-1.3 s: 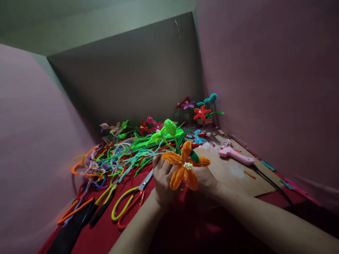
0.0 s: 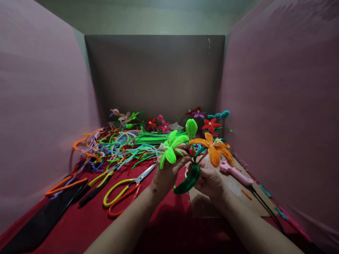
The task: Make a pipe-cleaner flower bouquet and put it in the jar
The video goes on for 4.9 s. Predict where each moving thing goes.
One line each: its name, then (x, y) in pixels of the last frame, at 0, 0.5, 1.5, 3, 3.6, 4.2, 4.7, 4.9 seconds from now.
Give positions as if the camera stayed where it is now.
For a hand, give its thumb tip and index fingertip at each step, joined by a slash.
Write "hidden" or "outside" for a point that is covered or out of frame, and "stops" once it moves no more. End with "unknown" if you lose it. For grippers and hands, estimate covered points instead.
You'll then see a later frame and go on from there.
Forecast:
orange and green pipe-cleaner flower bouquet: (193, 152) (189, 150) (198, 140) (196, 140) (195, 136) (201, 137) stops
left hand: (189, 157)/(189, 158) (186, 155)/(188, 153) (197, 158)/(195, 150) (191, 162)/(191, 151) (191, 169)/(190, 171) (187, 161)/(184, 163) (180, 144)/(176, 142) (180, 144)/(175, 142)
right hand: (195, 167)/(194, 169) (194, 166)/(193, 169) (196, 159)/(195, 159) (198, 158)/(194, 163) (200, 155)/(199, 155) (199, 154)/(197, 155) (201, 153)/(196, 154) (200, 155)/(194, 157)

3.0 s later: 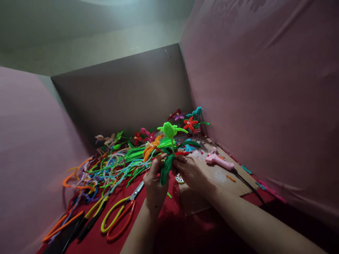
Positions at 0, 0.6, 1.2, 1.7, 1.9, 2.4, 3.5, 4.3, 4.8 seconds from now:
orange and green pipe-cleaner flower bouquet: (169, 146) (168, 142) (175, 141) (174, 141) (175, 141) (177, 140) (167, 148) (166, 148) (175, 142)
left hand: (169, 167)/(166, 158) (172, 174)/(173, 175) (168, 166)/(167, 169) (156, 154)/(154, 152) (156, 154)/(153, 152) (157, 153)/(156, 152) (165, 152)/(163, 151) (162, 150)/(160, 153) (174, 170)/(172, 174)
right hand: (174, 161)/(173, 167) (175, 158)/(177, 158) (176, 157)/(176, 158) (177, 156)/(174, 158) (176, 158)/(173, 161) (175, 158)/(175, 162) (169, 168)/(167, 168) (171, 167)/(171, 175) (175, 161)/(175, 165)

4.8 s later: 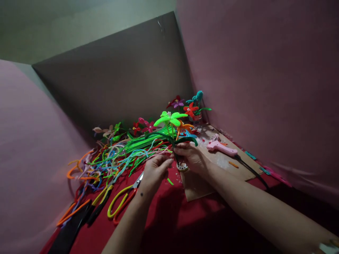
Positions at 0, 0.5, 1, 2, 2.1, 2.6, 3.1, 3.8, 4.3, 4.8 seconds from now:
orange and green pipe-cleaner flower bouquet: (173, 131) (173, 131) (174, 131) (169, 135) (167, 136) (168, 139) (169, 141) (167, 144) (168, 140) (170, 138)
left hand: (173, 159)/(171, 163) (179, 162)/(175, 170) (179, 163)/(180, 168) (168, 147)/(166, 145) (169, 145)/(168, 147) (167, 149)/(168, 154) (169, 150)/(170, 157) (165, 158)/(170, 160) (161, 157)/(161, 152) (179, 156)/(181, 161)
right hand: (174, 150)/(174, 154) (174, 150)/(177, 152) (174, 150)/(175, 152) (170, 154)/(171, 156) (170, 156)/(171, 159) (173, 154)/(173, 156) (173, 155)/(176, 158) (169, 156)/(166, 159) (172, 151)/(167, 155) (172, 152)/(171, 152)

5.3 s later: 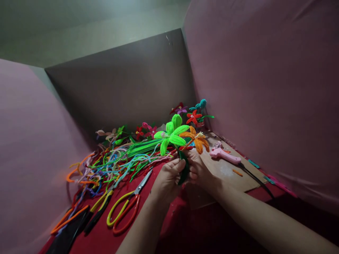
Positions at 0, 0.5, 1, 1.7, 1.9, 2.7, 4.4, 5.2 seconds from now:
orange and green pipe-cleaner flower bouquet: (179, 142) (180, 140) (176, 142) (177, 126) (169, 125) (182, 130) (169, 131) (170, 133)
left hand: (188, 160)/(192, 164) (189, 172)/(195, 173) (159, 143)/(159, 129) (159, 154)/(162, 158) (165, 161)/(166, 169) (172, 170)/(172, 175) stops
right hand: (181, 157)/(176, 156) (181, 156)/(174, 157) (177, 161)/(173, 161) (174, 144)/(173, 145) (167, 144)/(165, 144) (175, 149)/(174, 147) (173, 151)/(173, 148) (172, 153)/(169, 151)

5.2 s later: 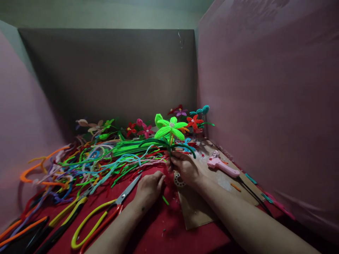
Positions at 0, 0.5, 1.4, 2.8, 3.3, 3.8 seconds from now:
orange and green pipe-cleaner flower bouquet: (171, 135) (163, 143) (167, 140) (161, 138) (157, 114) (154, 93)
left hand: (163, 176)/(163, 183) (143, 156)/(135, 143) unknown
right hand: (170, 159)/(166, 156) (167, 163)/(167, 168) (168, 163)/(164, 163) (170, 162)/(164, 162) (170, 159)/(165, 162) (172, 156)/(168, 161)

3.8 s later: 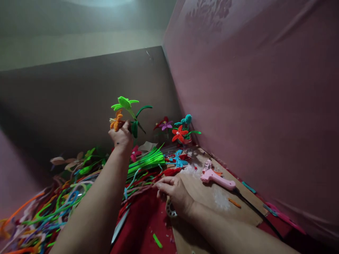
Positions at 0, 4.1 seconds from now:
orange and green pipe-cleaner flower bouquet: (128, 116) (144, 123)
left hand: (131, 121)/(133, 126) (146, 129)/(147, 130)
right hand: (157, 183)/(154, 189) (149, 211)/(142, 212)

